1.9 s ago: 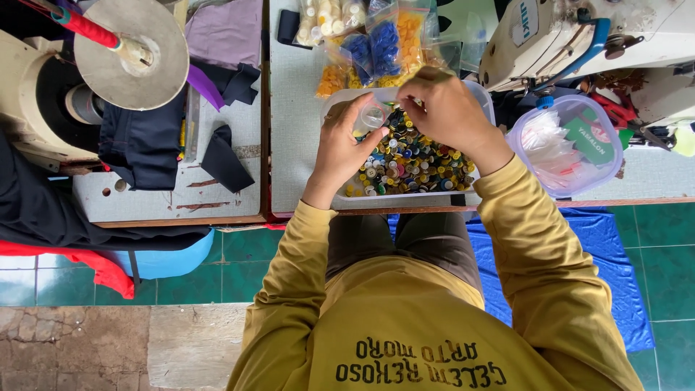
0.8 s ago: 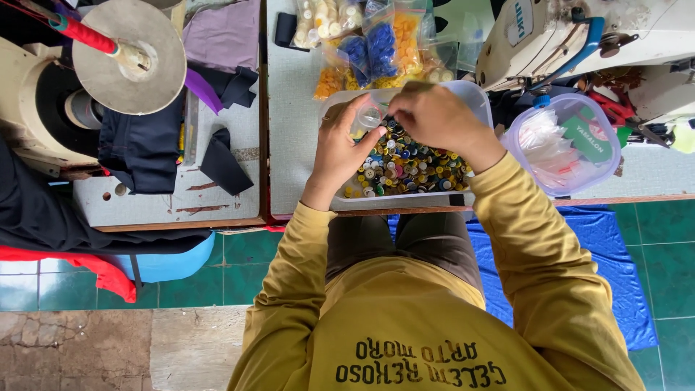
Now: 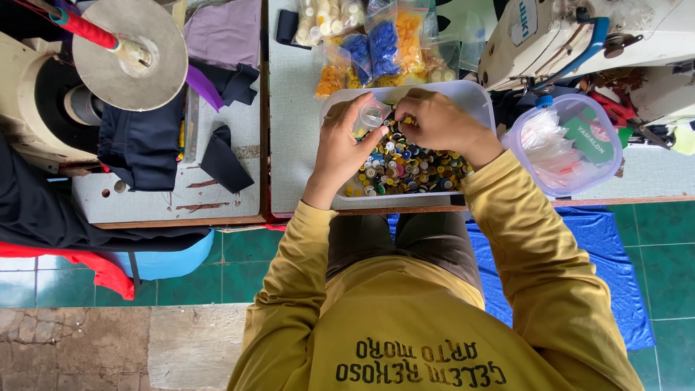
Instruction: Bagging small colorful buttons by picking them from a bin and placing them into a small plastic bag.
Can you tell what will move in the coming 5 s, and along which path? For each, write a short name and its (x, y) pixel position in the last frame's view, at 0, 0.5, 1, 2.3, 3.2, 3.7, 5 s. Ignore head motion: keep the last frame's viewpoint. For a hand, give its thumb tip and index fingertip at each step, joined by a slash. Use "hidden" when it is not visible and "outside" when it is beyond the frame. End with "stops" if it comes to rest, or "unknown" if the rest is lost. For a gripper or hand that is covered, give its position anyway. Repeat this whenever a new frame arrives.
right hand: (402, 125)/(400, 123) (406, 101)/(397, 104) (403, 130)/(403, 128) (396, 108)/(392, 104) (397, 125)/(396, 126) (385, 124)/(383, 127) (383, 148)/(381, 141)

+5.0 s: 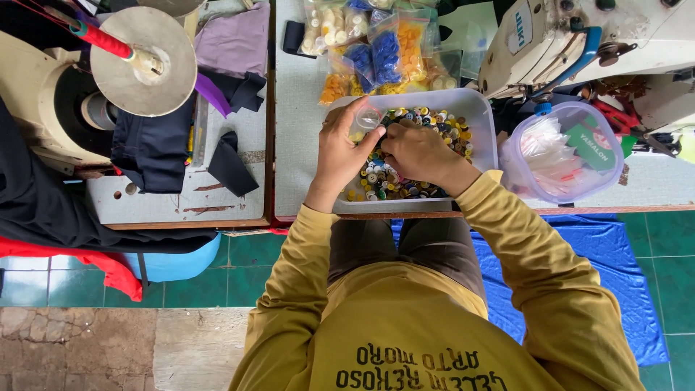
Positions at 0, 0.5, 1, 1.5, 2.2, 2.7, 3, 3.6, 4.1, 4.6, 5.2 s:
right hand: (386, 155)/(383, 148) (396, 152)/(396, 152) (416, 133)/(403, 136) (398, 150)/(385, 156) (392, 115)/(387, 112) (424, 112)/(418, 112) (414, 124)/(402, 117) (411, 121)/(414, 121) (412, 131)/(412, 129) (413, 131)/(410, 128) (420, 129)/(419, 128)

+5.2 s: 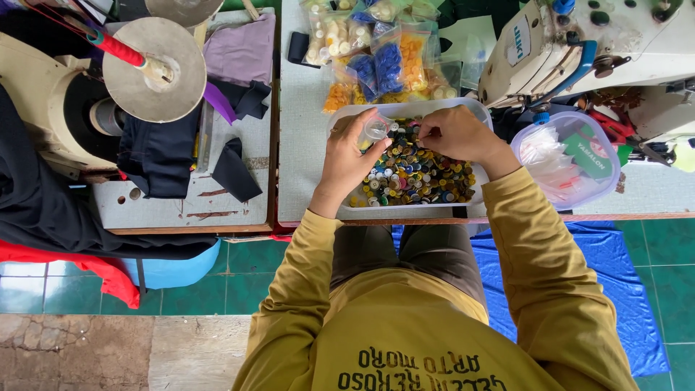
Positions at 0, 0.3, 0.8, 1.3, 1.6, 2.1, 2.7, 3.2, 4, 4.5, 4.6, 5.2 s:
small clear plastic bag: (374, 130) (374, 130) (374, 130) (373, 132) (372, 126) (369, 127) (363, 122) stops
left hand: (389, 141)/(375, 109) (390, 141)/(375, 109) (390, 141)/(376, 108) (392, 142)/(375, 110) (388, 136)/(370, 105) (387, 135)/(369, 105) (379, 129)/(359, 98) stops
right hand: (422, 138)/(421, 137) (420, 132)/(416, 132) (408, 145)/(408, 142) (391, 123)/(386, 127) (401, 105)/(391, 105) (406, 132)/(406, 136) (397, 135)/(385, 142) (368, 164)/(368, 155) (370, 164)/(367, 157) (357, 165)/(358, 166) (356, 164)/(357, 164) (365, 188)/(365, 192)

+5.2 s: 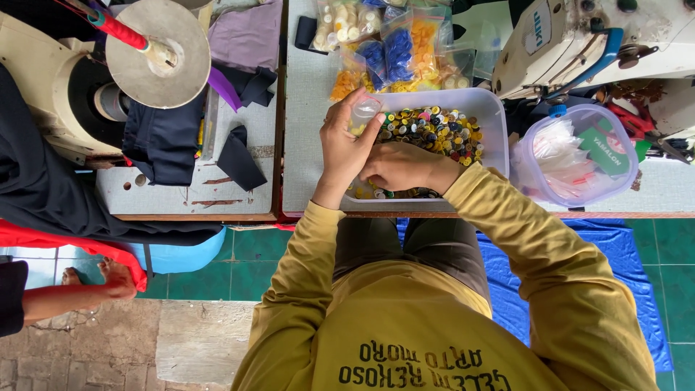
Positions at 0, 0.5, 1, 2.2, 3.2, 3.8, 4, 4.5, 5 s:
small clear plastic bag: (364, 113) (364, 113) (364, 113) (380, 123) (373, 115) (371, 115) (372, 116) (381, 125) (381, 119)
left hand: (383, 116)/(362, 87) (383, 115)/(361, 87) (383, 116)/(363, 87) (398, 133)/(384, 100) (391, 123)/(371, 91) (390, 122)/(371, 92) (390, 123)/(373, 91) (398, 134)/(388, 103) (400, 131)/(385, 98)
right hand: (370, 178)/(369, 182) (377, 159)/(368, 160) (380, 156)/(376, 158) (392, 108)/(381, 109) (401, 118)/(408, 127) (398, 117)/(402, 127) (405, 113)/(400, 117) (403, 120)/(402, 124) (459, 135)/(455, 128)

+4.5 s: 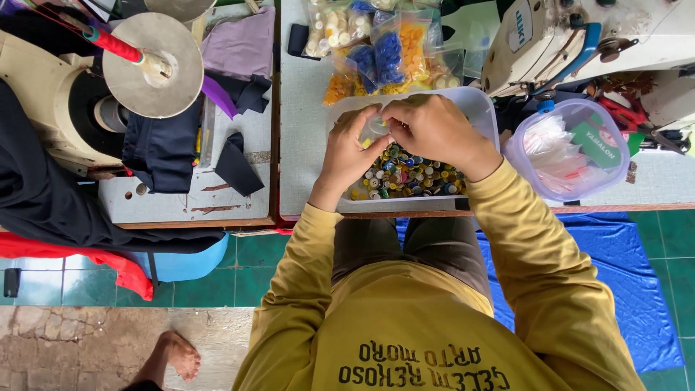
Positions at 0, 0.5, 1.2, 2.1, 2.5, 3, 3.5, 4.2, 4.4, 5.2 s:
right hand: (394, 122)/(393, 126) (453, 135)/(449, 128) (413, 138)/(400, 145) (408, 134)/(389, 130) (397, 137)/(393, 133) (397, 110)/(393, 107) (390, 140)/(383, 135) (397, 128)/(394, 126) (404, 124)/(400, 121) (395, 144)/(386, 146)

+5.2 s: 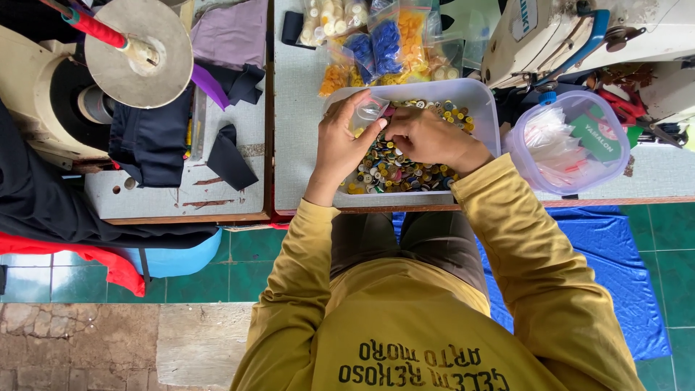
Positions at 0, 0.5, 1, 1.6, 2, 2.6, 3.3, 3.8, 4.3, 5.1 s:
right hand: (392, 137)/(383, 139) (393, 106)/(394, 102) (387, 120)/(381, 120) (388, 119)/(381, 118) (395, 97)/(382, 91) (374, 129)/(379, 127) (385, 128)/(385, 126) (393, 132)/(387, 129) (387, 105)/(378, 98) (406, 117)/(398, 120)

